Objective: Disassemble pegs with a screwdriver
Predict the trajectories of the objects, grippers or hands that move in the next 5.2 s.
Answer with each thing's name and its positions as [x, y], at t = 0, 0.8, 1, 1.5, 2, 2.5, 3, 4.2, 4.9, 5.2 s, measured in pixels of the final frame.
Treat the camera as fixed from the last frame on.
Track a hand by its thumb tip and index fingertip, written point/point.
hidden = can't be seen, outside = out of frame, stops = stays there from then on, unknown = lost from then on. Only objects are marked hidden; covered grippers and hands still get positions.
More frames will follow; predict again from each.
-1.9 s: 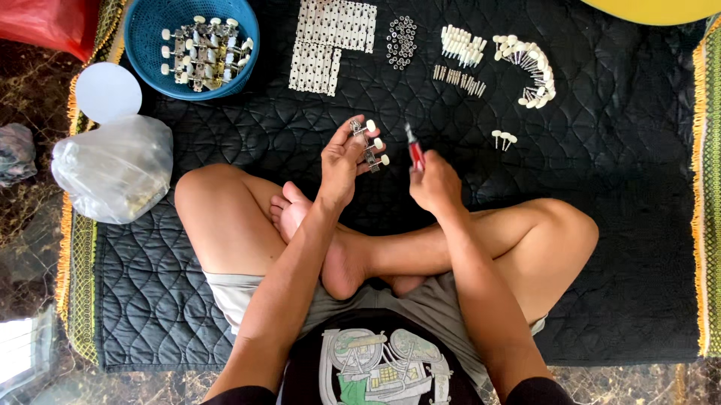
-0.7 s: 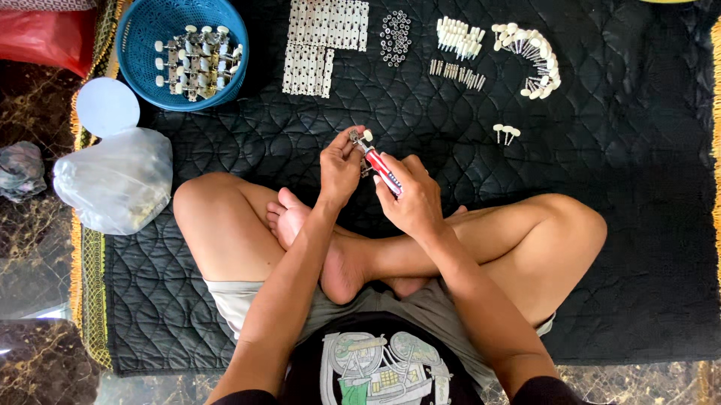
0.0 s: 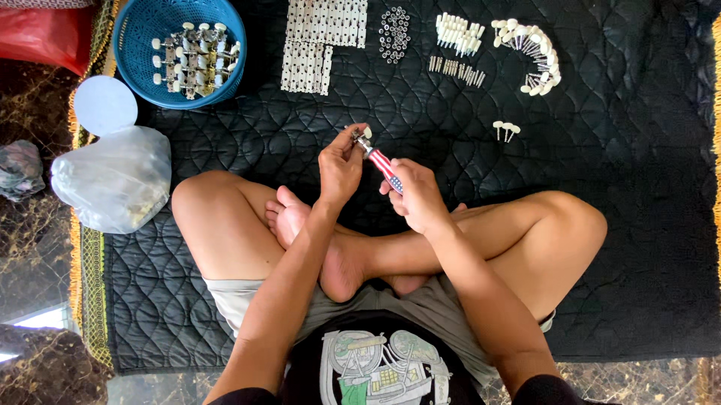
white-knobbed tuning peg: [367, 133] [368, 142] [371, 142] [368, 143] [369, 146] [368, 145] [368, 144] [369, 144] stops
left hand: [361, 145]/[363, 123] [361, 150]/[365, 132] [362, 149]/[367, 133] [360, 150]/[365, 136] [362, 153]/[366, 140] stops
right hand: [391, 164]/[384, 168] [386, 164]/[378, 147] [387, 164]/[391, 147] stops

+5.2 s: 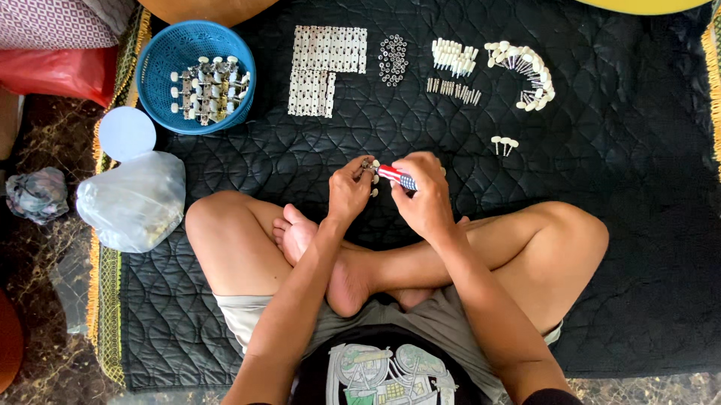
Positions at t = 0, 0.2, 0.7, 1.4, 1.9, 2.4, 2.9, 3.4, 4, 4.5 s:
right hand: [389, 181]/[395, 166] [395, 175]/[403, 169] [395, 178]/[397, 166] [396, 181]/[399, 169] [394, 181]/[395, 172] [388, 177]/[403, 182] [394, 183]/[394, 167] [394, 184]/[392, 175] [397, 180]/[396, 174] [394, 184]/[390, 178]

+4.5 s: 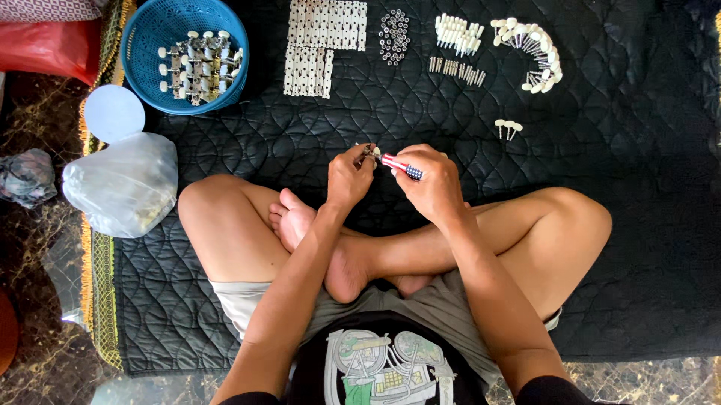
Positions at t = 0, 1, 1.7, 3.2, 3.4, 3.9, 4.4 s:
right hand: [394, 169]/[390, 163] [394, 169]/[394, 157] [390, 166]/[391, 161] [400, 155]/[408, 151] [402, 159]/[408, 150] [397, 158]/[406, 147] [396, 159]/[402, 151]

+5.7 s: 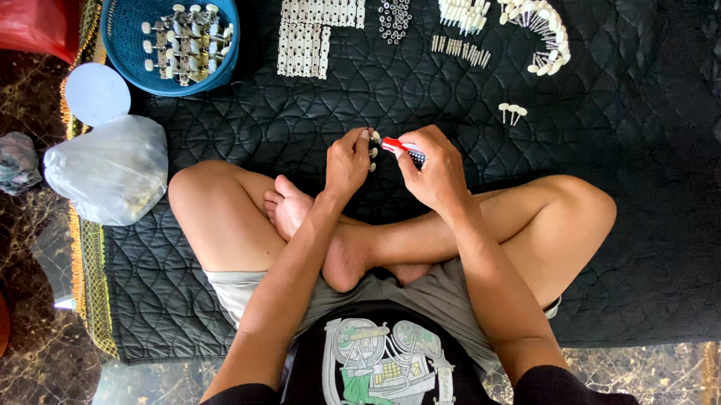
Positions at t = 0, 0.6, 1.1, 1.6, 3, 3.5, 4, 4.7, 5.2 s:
stars-and-stripes screwdriver: [400, 147] [400, 147] [399, 145] [399, 142] [414, 133] [398, 143] hidden hidden hidden
metal tuner plate with white pegs: [370, 147] [370, 148] [369, 147] [369, 142] [368, 147] [368, 152] [376, 161] stops
white-knobbed tuning peg: [375, 136] [375, 137] [375, 133] [373, 129] [369, 122] [372, 128] hidden hidden hidden
left hand: [363, 131]/[372, 128] [365, 134]/[373, 129] [361, 131]/[370, 127] [357, 128]/[369, 123] [353, 119]/[368, 119] [356, 123]/[369, 124] [373, 135]/[380, 137] [374, 130]/[384, 133] [373, 130]/[387, 140]
right hand: [398, 150]/[398, 141] [398, 150]/[400, 139] [396, 152]/[394, 140] [397, 148]/[394, 137] [413, 136]/[421, 130] [399, 146]/[408, 141] [378, 141]/[372, 131] [379, 139]/[374, 129] [380, 140]/[378, 135]

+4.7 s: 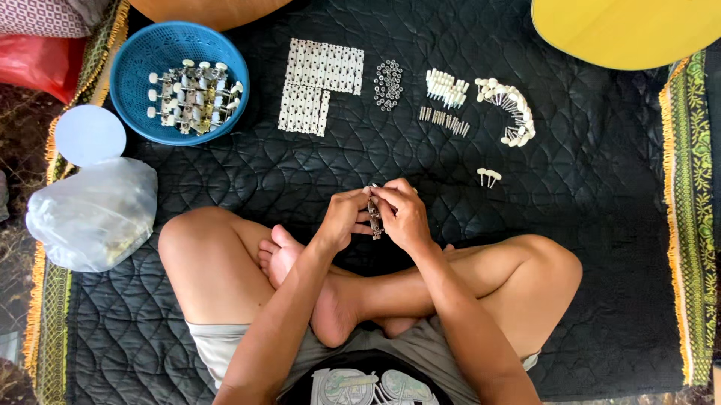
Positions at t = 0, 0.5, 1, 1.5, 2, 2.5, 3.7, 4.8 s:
metal tuner plate with white pegs: [374, 215] [374, 218] [374, 205] [366, 189] [373, 199] [375, 201] [377, 199] [381, 209]
white-knobbed tuning peg: hidden hidden [382, 187] [368, 171] [375, 180] [380, 183] [383, 182] [413, 160]
left hand: [370, 188]/[377, 190] [369, 188]/[380, 197] [365, 177]/[382, 184] [357, 170]/[371, 170] [369, 178]/[378, 181] [372, 180]/[381, 181] [377, 189]/[384, 183] [387, 204]/[387, 192]
right hand: [375, 197]/[370, 188] [375, 198]/[373, 193] [395, 124]/[393, 122] [386, 124]/[389, 125] [374, 175]/[372, 175] [464, 122]/[470, 127] [473, 127]/[472, 128] [418, 162]/[414, 155]

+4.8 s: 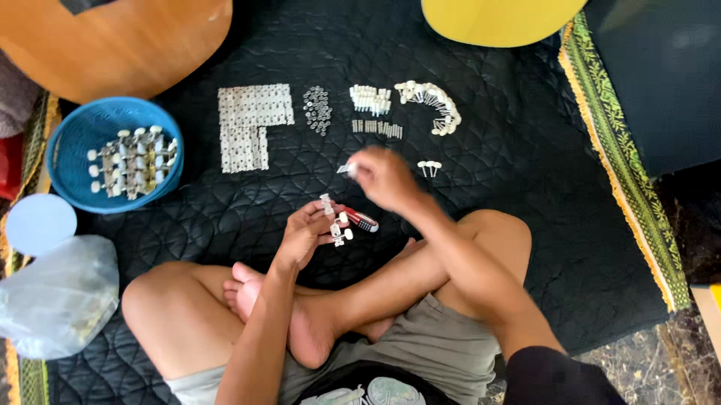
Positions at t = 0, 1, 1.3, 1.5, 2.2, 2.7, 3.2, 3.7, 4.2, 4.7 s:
stars-and-stripes screwdriver: [359, 218] [359, 218] [359, 218] [359, 218] [351, 186] [335, 212] [333, 218] [333, 213] stops
metal tuner plate with white pegs: [333, 220] [323, 201] [323, 201] [320, 200] [306, 196] [304, 197] [309, 201] stops
white-knobbed tuning peg: [349, 169] [451, 122] [452, 117] hidden hidden hidden hidden hidden hidden hidden
left hand: [337, 214]/[337, 204] [330, 202]/[329, 195] [331, 204]/[329, 194] [329, 205]/[326, 193] [316, 205]/[313, 189] [316, 205]/[312, 191] [314, 207]/[313, 190] [312, 209]/[312, 192] [317, 209]/[317, 195] [316, 211]/[315, 197]
right hand: [355, 169]/[348, 163] [452, 122]/[448, 119] [454, 115]/[453, 112] [431, 124]/[429, 120] [348, 197]/[350, 183] [333, 218]/[335, 208] [339, 212]/[335, 221] [334, 217]/[331, 207] [341, 213]/[341, 204] [337, 215]/[341, 202]

